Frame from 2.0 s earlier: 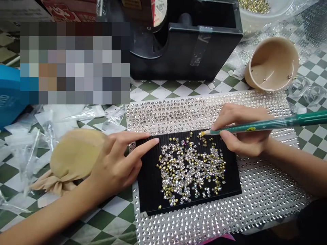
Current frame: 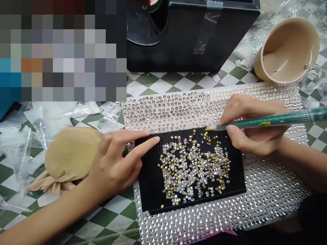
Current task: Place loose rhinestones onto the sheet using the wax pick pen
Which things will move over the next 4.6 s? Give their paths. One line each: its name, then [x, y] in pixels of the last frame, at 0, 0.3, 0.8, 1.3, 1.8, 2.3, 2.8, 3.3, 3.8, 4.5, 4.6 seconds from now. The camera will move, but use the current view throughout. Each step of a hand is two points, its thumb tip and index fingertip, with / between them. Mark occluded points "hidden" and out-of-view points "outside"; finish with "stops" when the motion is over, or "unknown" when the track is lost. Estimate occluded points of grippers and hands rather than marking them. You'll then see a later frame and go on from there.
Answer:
green wax pick pen: [273, 122] [268, 123] [268, 85] [259, 92] [256, 94] [260, 138] [252, 137] [254, 135] [257, 127] [267, 137] [264, 138]
right hand: [225, 127]/[225, 134] [222, 129]/[223, 135] [223, 94]/[220, 93] [215, 95]/[213, 95] [215, 97]/[213, 96] [212, 140]/[209, 142] [211, 138]/[205, 140] [212, 137]/[206, 140] [216, 126]/[210, 127] [225, 138]/[220, 146] [225, 139]/[219, 148]

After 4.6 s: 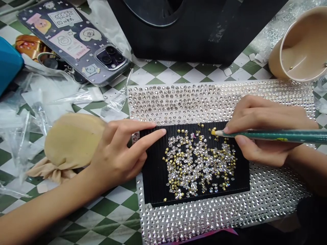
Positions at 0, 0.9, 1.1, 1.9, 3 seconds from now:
green wax pick pen: [284, 135] [293, 84] [299, 105] outside hidden
left hand: [139, 142]/[169, 129] [140, 144]/[164, 130] [138, 144]/[163, 131] [159, 143]/[166, 130] [219, 112]/[210, 113]
right hand: [236, 135]/[230, 143] [244, 87]/[239, 79] [246, 106]/[243, 108] [251, 104]/[254, 111] unknown

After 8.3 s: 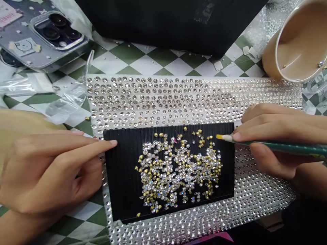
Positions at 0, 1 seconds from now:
green wax pick pen: [289, 148] [286, 156]
right hand: [242, 137]/[231, 142] [241, 147]/[232, 158]

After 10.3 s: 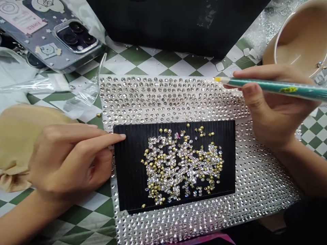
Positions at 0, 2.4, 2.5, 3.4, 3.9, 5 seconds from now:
green wax pick pen: [289, 89] [287, 91] [284, 89] [313, 100] [314, 81] [274, 111]
right hand: [240, 91]/[238, 74] [239, 86]/[235, 74] [236, 89]/[231, 79] [245, 93]/[265, 71] [246, 92]/[251, 76] [233, 109]/[224, 99]

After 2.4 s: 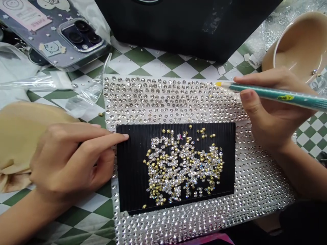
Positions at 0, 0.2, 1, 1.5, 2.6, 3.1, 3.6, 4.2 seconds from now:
green wax pick pen: [286, 97] [283, 95] [309, 105] [310, 88] [273, 114] hidden hidden [272, 112]
right hand: [241, 90]/[238, 78] [237, 92]/[233, 83] [246, 97]/[266, 77] [247, 96]/[253, 81] [233, 112]/[225, 102] unknown

